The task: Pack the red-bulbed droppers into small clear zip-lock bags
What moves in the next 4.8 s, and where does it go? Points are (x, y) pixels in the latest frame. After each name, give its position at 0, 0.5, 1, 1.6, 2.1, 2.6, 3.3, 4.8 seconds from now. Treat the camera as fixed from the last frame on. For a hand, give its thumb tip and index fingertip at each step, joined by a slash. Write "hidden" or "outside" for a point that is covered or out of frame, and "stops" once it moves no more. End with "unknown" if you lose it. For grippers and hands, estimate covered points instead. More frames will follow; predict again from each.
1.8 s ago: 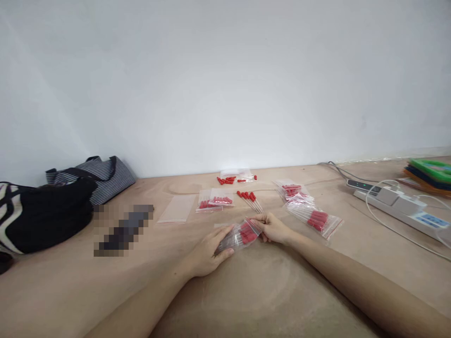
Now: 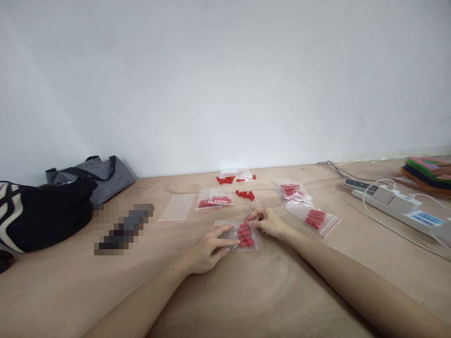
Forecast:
clear zip-lock bag full of red droppers: (239, 236) (238, 238) (237, 235) (237, 231) (241, 224) (240, 222) (237, 222) (237, 231)
left hand: (227, 249)/(242, 243) (228, 250)/(241, 233) (223, 239)/(232, 226) (236, 250)/(238, 257) (231, 241)/(231, 246) (234, 239)/(236, 239) (243, 239)/(246, 241) (237, 237)/(228, 219)
right hand: (246, 223)/(251, 222) (245, 229)/(248, 225) (249, 233)/(255, 228) (263, 239)/(258, 243) (262, 238)/(264, 240) (257, 238)/(257, 238) (250, 240)/(251, 241) (251, 255)/(239, 232)

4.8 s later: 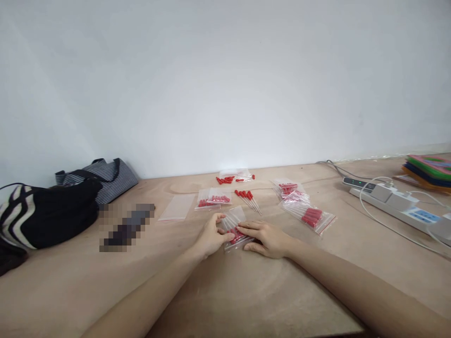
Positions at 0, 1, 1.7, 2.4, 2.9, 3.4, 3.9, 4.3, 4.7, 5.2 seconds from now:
clear zip-lock bag full of red droppers: (234, 229) (208, 216) (200, 197) stops
small clear zip-lock bag: (178, 207) (178, 207) (180, 203) (199, 237) (221, 234) (225, 233) (223, 232) (229, 233) stops
left hand: (234, 235)/(226, 217) (204, 212)/(202, 204) (184, 204)/(184, 201) (222, 249)/(223, 235) (221, 251)/(222, 232) (240, 251)/(241, 225) (242, 247)/(239, 224) (232, 246)/(235, 223) (234, 243)/(234, 224) (234, 243)/(235, 225)
right hand: (246, 251)/(236, 230) (260, 218)/(254, 221) (248, 231)/(259, 228) (253, 221)/(269, 227) (249, 243)/(246, 238) (252, 241)/(247, 240) (254, 274)/(236, 246) (259, 267)/(244, 247) (252, 198)/(255, 195) (253, 192)/(256, 193)

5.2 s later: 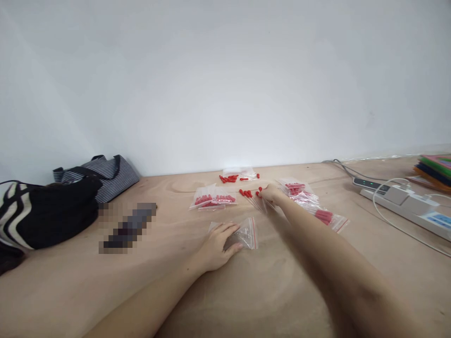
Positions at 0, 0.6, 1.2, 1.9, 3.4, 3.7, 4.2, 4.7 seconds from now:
small clear zip-lock bag: (236, 234) (237, 233) (242, 236) (245, 241) (243, 237) stops
small bunch of red-bulbed droppers: (261, 199) (267, 219) (248, 239) (245, 244) (246, 241) (245, 244) stops
red-bulbed dropper: (263, 192) (281, 198) (281, 198) hidden (261, 233) (248, 239) (245, 240) (245, 241)
left hand: (241, 246)/(242, 227) (243, 245)/(242, 226) (238, 250)/(240, 228) (238, 257)/(244, 242) (237, 253)/(242, 236) (237, 253)/(242, 236) (234, 247)/(240, 236) (235, 252)/(241, 234)
right hand: (259, 192)/(262, 193) (268, 213)/(272, 212) (254, 234)/(254, 232) (276, 194)/(275, 191) (261, 238)/(263, 232) (257, 243)/(262, 236) (252, 197)/(255, 196) unknown

